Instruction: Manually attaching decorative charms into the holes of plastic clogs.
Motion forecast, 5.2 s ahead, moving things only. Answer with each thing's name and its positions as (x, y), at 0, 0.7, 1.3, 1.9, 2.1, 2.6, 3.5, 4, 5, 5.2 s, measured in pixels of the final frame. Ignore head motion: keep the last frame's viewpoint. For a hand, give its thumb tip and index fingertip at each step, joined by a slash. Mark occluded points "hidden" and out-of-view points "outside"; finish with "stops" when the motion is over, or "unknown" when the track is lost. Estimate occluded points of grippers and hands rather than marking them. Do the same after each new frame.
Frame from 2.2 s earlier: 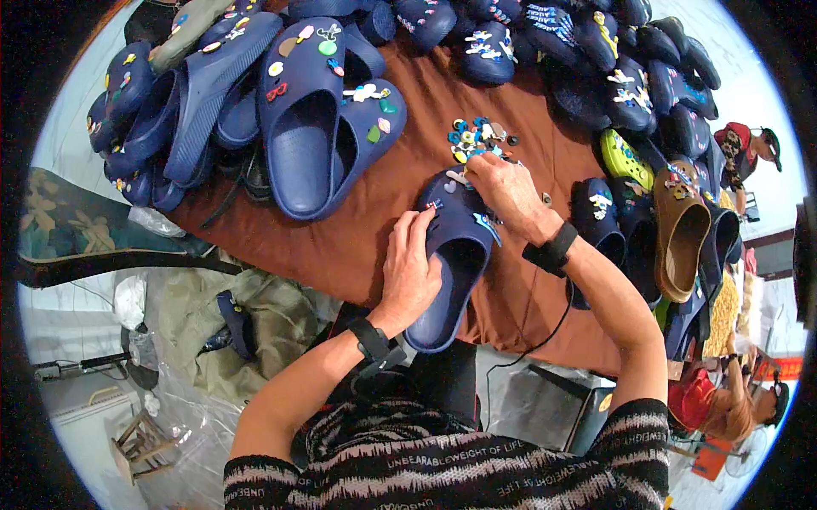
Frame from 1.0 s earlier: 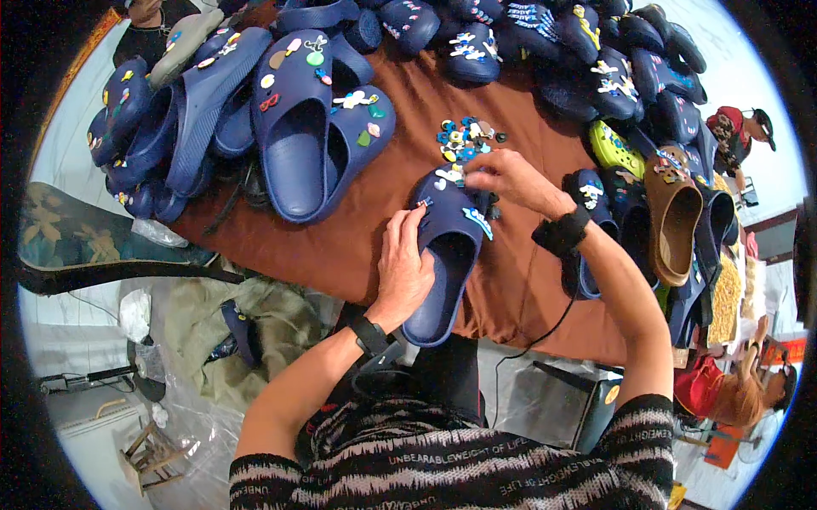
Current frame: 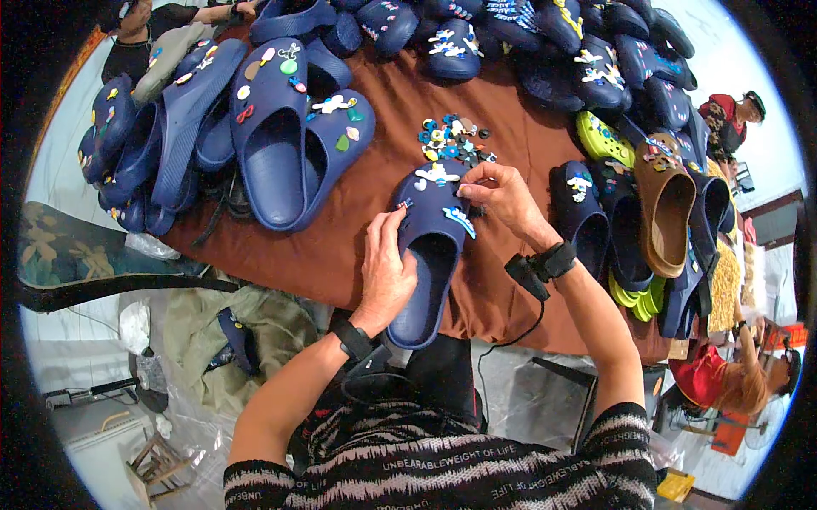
small brown triangular charm: hidden hidden hidden hidden (522, 187) (522, 189) (522, 189) (522, 189) (499, 170) (423, 194)
right hand: (463, 189)/(462, 186) (450, 192)/(469, 198) (462, 183)/(476, 199) (517, 188)/(523, 185) (515, 193)/(526, 182) (456, 220)/(463, 224) (460, 214)/(461, 216) (470, 217)/(469, 221) (494, 173)/(501, 168) (436, 201)/(430, 187)

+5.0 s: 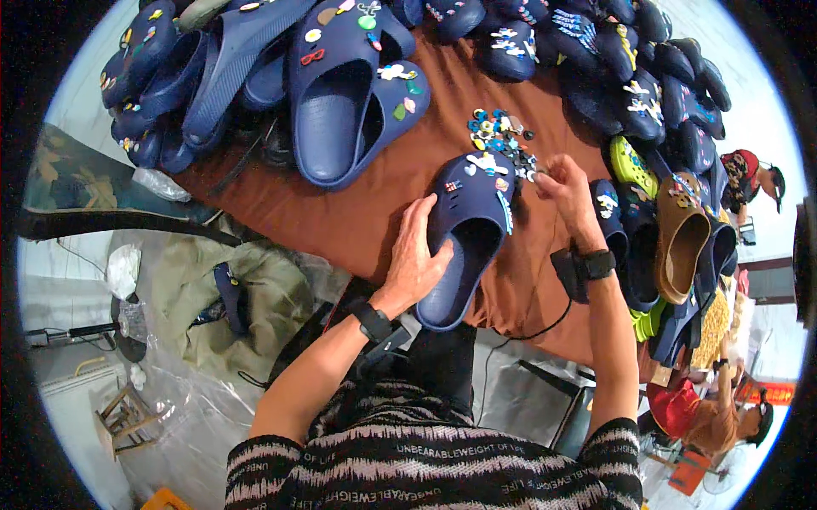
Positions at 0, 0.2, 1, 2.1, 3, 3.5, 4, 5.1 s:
small brown triangular charm: (541, 173) (474, 179) (453, 195) stops
right hand: (536, 175)/(542, 172) (483, 189)/(480, 174) (467, 197)/(463, 195) (542, 163)/(538, 160) (468, 201)/(460, 193) (463, 205)/(453, 204) (464, 218)/(463, 213) (472, 218)/(461, 207)

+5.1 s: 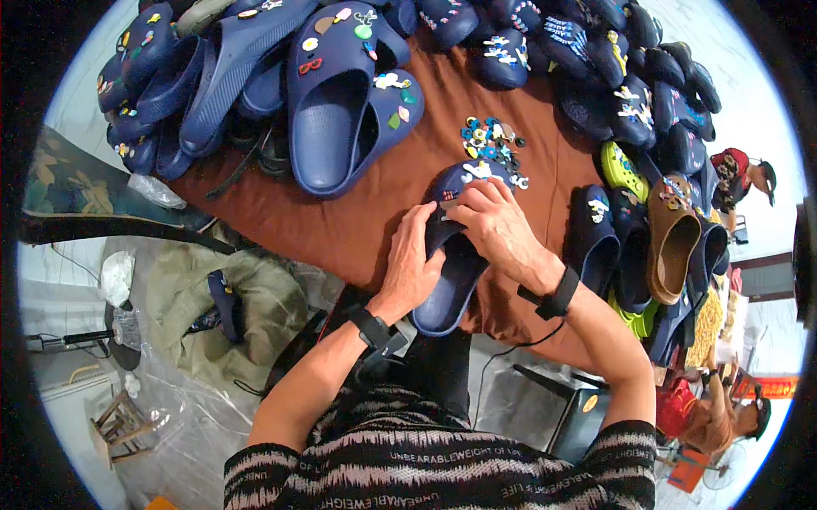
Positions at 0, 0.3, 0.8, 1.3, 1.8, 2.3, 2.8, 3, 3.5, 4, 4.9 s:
navy clog with white and blue charms: (456, 251) (455, 251) (453, 252) (461, 242) (463, 240) (465, 239) (458, 236) (455, 237) (513, 247) (558, 195) (564, 208)
small brown triangular charm: (448, 205) (449, 209) (445, 203) (565, 170) stops
left hand: (437, 251)/(432, 204) (432, 250)/(426, 201) (436, 248)/(432, 204) (434, 245)/(444, 205) (433, 245)/(442, 204) (434, 242)/(443, 203) (430, 243)/(434, 203) (432, 244)/(434, 201) (411, 224)/(416, 210) (413, 229)/(419, 216) (361, 194)/(356, 167)
right hand: (466, 225)/(454, 214) (467, 232)/(455, 224) (460, 239)/(454, 211) (476, 251)/(504, 215) (478, 249)/(495, 211) (502, 230)/(498, 213) (456, 277)/(488, 241) (452, 269)/(484, 241) (532, 272)/(548, 246) (576, 207)/(588, 202) (447, 237)/(450, 222)

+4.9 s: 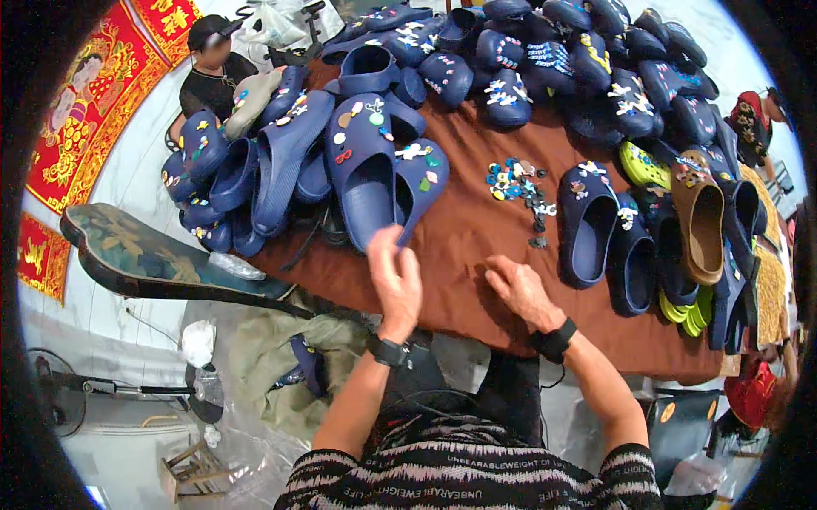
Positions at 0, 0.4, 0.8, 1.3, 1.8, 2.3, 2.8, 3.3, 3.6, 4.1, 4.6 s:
navy clog with red glasses charm: (361, 168) (357, 174) (361, 172) (398, 220) (452, 256) (452, 254) (449, 264) (461, 273) (463, 266) (473, 270) (474, 272)
white outline charm: (375, 106) (375, 106) (375, 106) (375, 106) (375, 106) (375, 106) (375, 106) (504, 216) (502, 215) (511, 221) (514, 220)
left hand: (405, 251)/(397, 230) (348, 209)/(325, 192) (342, 199)/(328, 183) (365, 256)/(354, 232) (426, 278)/(414, 254) (427, 280)/(415, 258) (422, 289)/(414, 268) (431, 290)/(425, 262) (468, 305)/(477, 276) (492, 311)/(487, 285) (496, 328)/(479, 297)
right hand: (488, 274)/(490, 260) (483, 280)/(483, 280) (480, 278)/(482, 275) (483, 280)/(484, 277) (485, 281)/(486, 277) (487, 275)/(487, 277) (496, 261)/(491, 265) (504, 223)/(505, 208) (502, 224)/(504, 216) (507, 221)/(511, 225) (499, 225)/(512, 242)

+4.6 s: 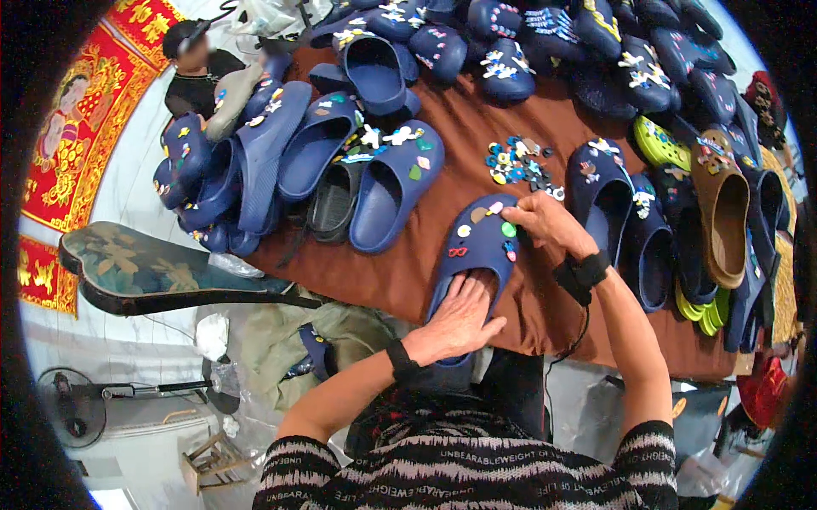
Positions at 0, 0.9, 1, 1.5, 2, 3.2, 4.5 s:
white outline charm: (514, 213) (498, 203) hidden hidden hidden hidden hidden
round green charm: (508, 229) (508, 229) (508, 229) (504, 229) (504, 228) (513, 206) hidden
left hand: (499, 324)/(482, 290) (503, 315)/(486, 287) (505, 316)/(484, 291) (505, 314)/(487, 282) (502, 315)/(482, 286) (501, 319)/(480, 285) (445, 283)/(442, 243)
right hand: (501, 213)/(518, 230) (494, 206)/(512, 217) (518, 182)/(530, 196) (492, 224)/(523, 234) (495, 224)/(523, 235) (506, 198)/(517, 206) (484, 208)/(492, 206)

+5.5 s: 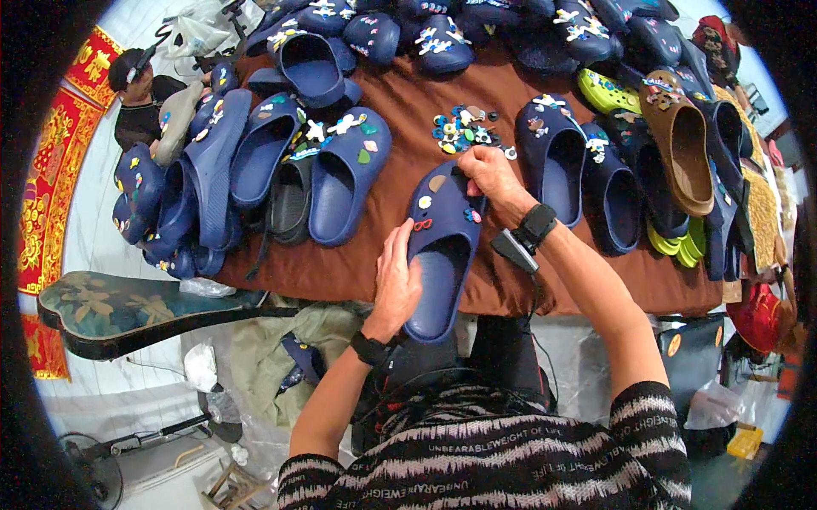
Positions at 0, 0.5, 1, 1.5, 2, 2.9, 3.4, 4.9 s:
small blue and pink charm: (472, 215) (472, 215) (472, 215) (472, 215) (472, 215) (478, 198) (498, 197) hidden
right hand: (459, 159)/(461, 171) (471, 144)/(467, 152) (434, 192)/(442, 173) (432, 185)/(440, 182) (450, 145)/(457, 153) (476, 204)/(475, 197) (503, 188)/(501, 185) (491, 134)/(495, 131)

